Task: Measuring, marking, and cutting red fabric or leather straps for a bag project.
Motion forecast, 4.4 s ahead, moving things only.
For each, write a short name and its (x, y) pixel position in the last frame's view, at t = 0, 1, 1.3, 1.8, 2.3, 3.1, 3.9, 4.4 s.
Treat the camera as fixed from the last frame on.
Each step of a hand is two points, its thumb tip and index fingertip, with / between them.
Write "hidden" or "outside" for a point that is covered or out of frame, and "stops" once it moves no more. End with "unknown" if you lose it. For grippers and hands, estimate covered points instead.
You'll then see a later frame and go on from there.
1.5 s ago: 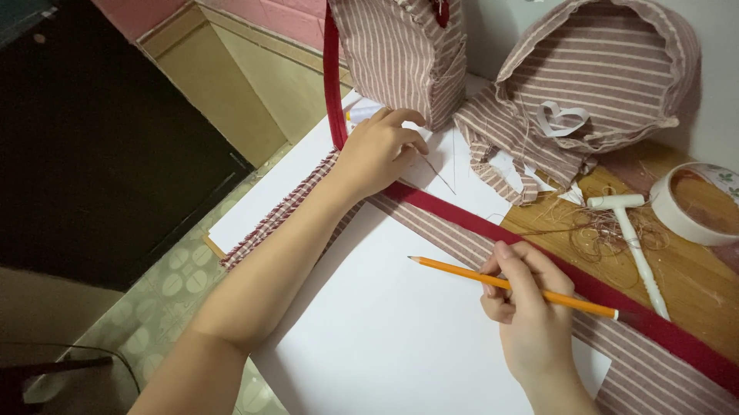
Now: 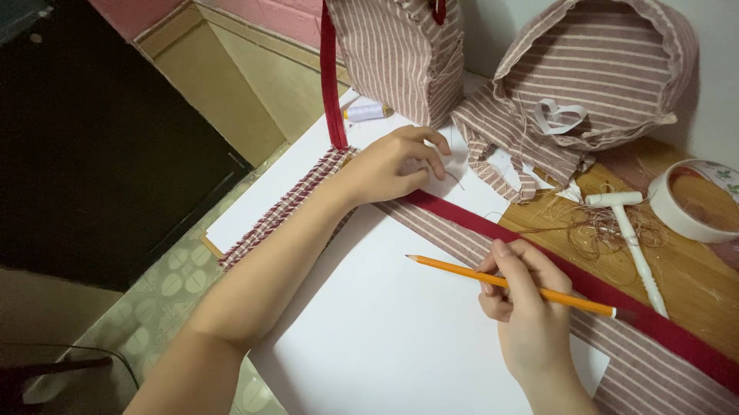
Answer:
left hand: (416, 171)/(440, 180) (411, 150)/(416, 139) (418, 152)/(421, 146) (420, 152)/(420, 147) (417, 146)/(417, 135) (424, 146)/(398, 134) (323, 61)/(316, 47) (291, 80)/(239, 33)

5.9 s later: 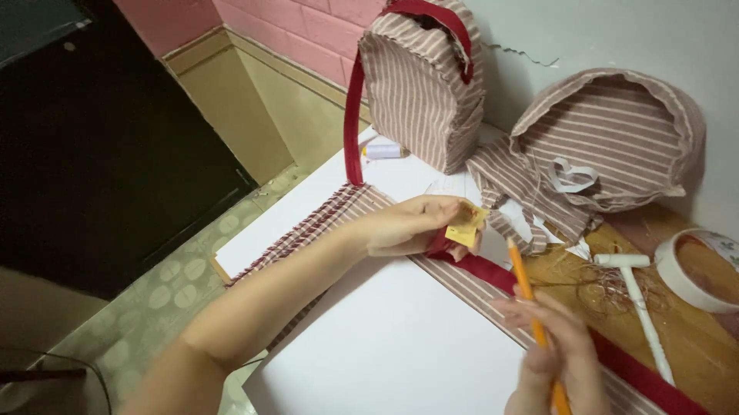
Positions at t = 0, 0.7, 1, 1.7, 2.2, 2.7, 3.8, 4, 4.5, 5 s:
small blade in yellow paper wrapper: (466, 224) (479, 243) (480, 251) (480, 253) stops
left hand: (459, 211)/(477, 243) (475, 228)/(490, 271) (478, 236)/(489, 278) stops
right hand: (524, 321)/(500, 308) (509, 302)/(523, 287) (518, 304)/(530, 302) (507, 302)/(520, 302) stops

